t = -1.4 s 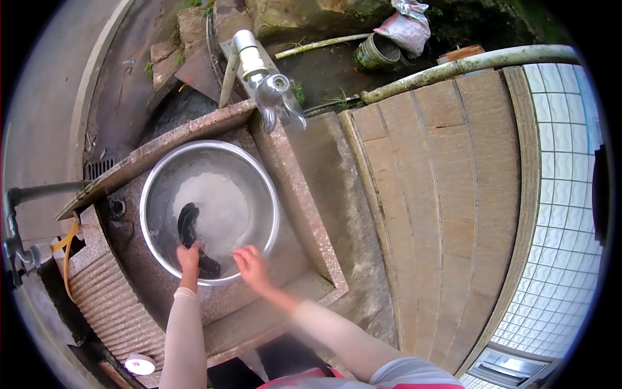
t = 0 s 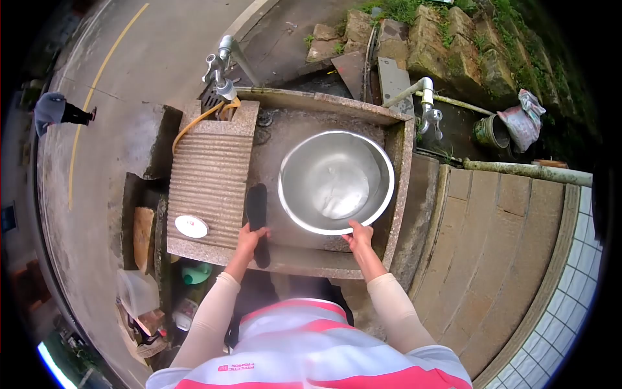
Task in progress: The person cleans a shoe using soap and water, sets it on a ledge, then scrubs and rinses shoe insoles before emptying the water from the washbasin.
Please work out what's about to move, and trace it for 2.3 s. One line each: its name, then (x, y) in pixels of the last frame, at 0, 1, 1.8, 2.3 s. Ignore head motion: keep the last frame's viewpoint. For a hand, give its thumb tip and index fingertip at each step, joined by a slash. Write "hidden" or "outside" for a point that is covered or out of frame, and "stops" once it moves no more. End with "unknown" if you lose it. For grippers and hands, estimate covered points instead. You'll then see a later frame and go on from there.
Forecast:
stainless steel basin: (336, 183) (340, 201) (297, 198) (278, 201)
black shoe insoles: (258, 224) (245, 228) (168, 224) (156, 240)
left hand: (265, 228)/(264, 224) (252, 237)/(248, 225) (178, 234)/(168, 222) (166, 243)/(162, 243)
right hand: (351, 221)/(352, 221) (371, 232)/(379, 224) (317, 207)/(283, 188) (290, 222)/(263, 200)

